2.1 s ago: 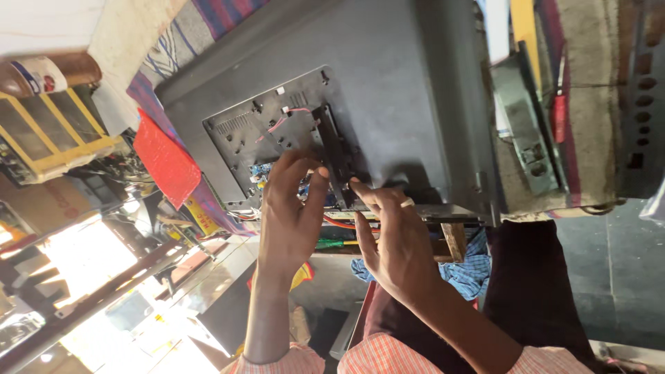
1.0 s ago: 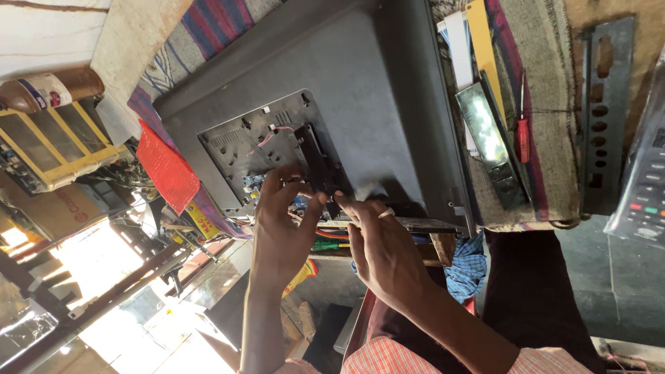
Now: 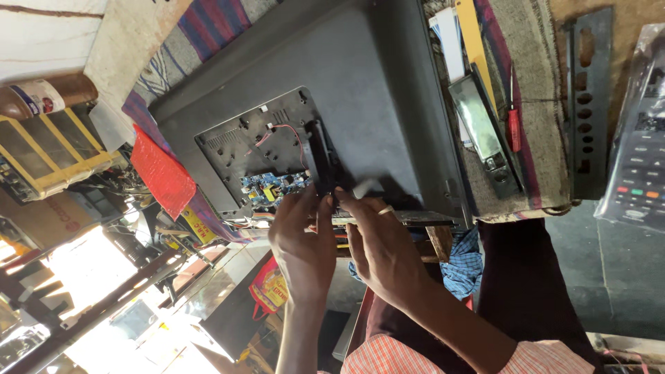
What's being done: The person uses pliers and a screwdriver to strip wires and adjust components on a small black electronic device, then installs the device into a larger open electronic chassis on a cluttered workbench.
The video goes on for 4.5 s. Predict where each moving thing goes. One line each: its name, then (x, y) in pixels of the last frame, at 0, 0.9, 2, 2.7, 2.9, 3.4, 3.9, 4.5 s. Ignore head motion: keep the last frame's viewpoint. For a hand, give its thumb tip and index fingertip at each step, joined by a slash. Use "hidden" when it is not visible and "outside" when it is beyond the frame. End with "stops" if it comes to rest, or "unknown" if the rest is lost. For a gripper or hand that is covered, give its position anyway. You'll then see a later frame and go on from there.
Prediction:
black plastic port panel strip: (320, 158) (332, 175) (323, 207) (336, 190) (334, 189) (339, 191) (346, 191) (348, 193)
yellow and red soldering iron: hidden hidden outside (366, 347) (341, 326) (333, 317) (334, 317) (341, 316)
left hand: (325, 198)/(316, 184) (326, 226)/(324, 205) (286, 230)/(298, 212) (302, 211)/(306, 194) (302, 212)/(306, 196) (309, 212)/(312, 196) (315, 210)/(317, 195) (320, 211)/(321, 196)
right hand: (350, 228)/(342, 192) (333, 235)/(342, 213) outside (369, 367)/(380, 336) (339, 337)/(348, 312) (328, 331)/(341, 305) (328, 330)/(341, 305) (333, 329)/(345, 298)

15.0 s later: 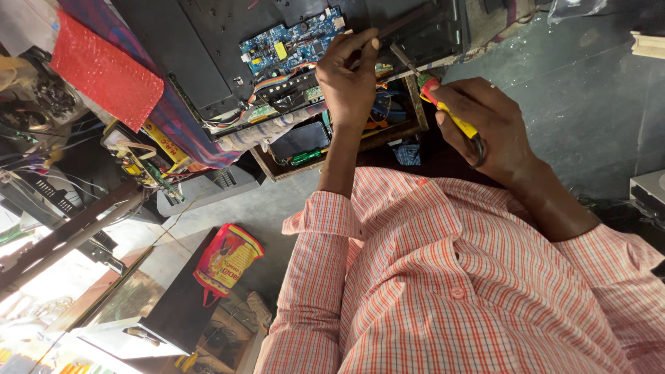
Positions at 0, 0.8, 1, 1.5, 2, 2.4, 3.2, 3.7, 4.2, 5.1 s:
black plastic port panel strip: (399, 23) (399, 22) (398, 21) (381, 28) (340, 62) (333, 70) (369, 93) (320, 109) stops
yellow and red soldering iron: (436, 98) (441, 98) (442, 95) (506, 83) outside outside outside stops
left hand: (375, 41)/(374, 29) (371, 42)/(370, 31) (370, 42)/(369, 30) (343, 50)/(342, 40) (311, 101)/(311, 87) (311, 110)/(312, 93) (342, 151)/(317, 106) (294, 162)/(266, 126) (287, 160)/(259, 130) (288, 163)/(260, 131)
right hand: (437, 114)/(431, 87) (443, 112)/(436, 88) (444, 111)/(438, 86) (510, 101)/(510, 72) outside outside (386, 107)/(373, 99) (320, 142)/(314, 127) (321, 131)/(324, 132) (321, 126)/(317, 115)

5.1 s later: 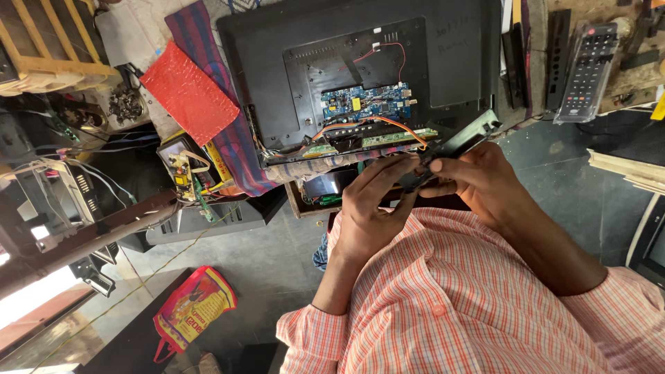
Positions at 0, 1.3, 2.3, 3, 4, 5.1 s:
black plastic port panel strip: (450, 150) (458, 145) hidden hidden (401, 176) (368, 171)
left hand: (416, 189)/(414, 158) (409, 191)/(424, 169) (416, 157)/(417, 139) (422, 167)/(411, 166) (347, 201)/(355, 194) (351, 208)/(374, 190)
right hand: (435, 165)/(430, 156) (448, 152)/(435, 166) (381, 147)/(384, 148) (391, 157)/(411, 156) (402, 188)/(400, 195) (394, 179)/(393, 169)

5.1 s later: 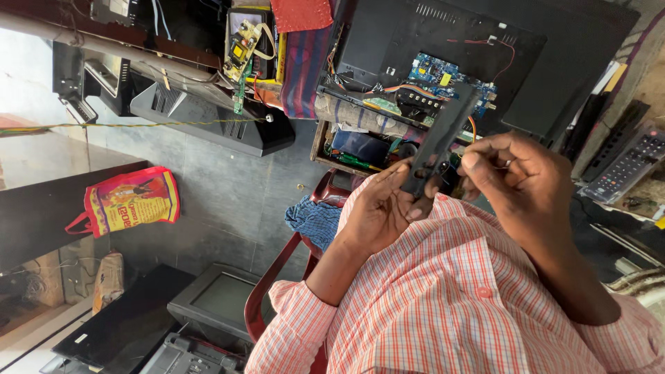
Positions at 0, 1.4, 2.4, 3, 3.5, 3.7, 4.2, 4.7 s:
black plastic port panel strip: (439, 141) (439, 136) (440, 135) (435, 135) (421, 141) (413, 133) (424, 140) (440, 153)
left hand: (401, 168)/(431, 162) (415, 179)/(422, 167) (424, 187)/(427, 175) (423, 189)/(424, 170) (420, 189)/(419, 159) (408, 180)/(414, 159) (422, 189)/(421, 163) (430, 201)/(432, 189)
right hand: (468, 158)/(468, 151) (443, 181)/(442, 160) (432, 174)/(443, 161) (435, 179)/(437, 159) (423, 193)/(432, 172) (425, 204)/(424, 185) (445, 187)/(450, 164) (440, 196)/(440, 181)

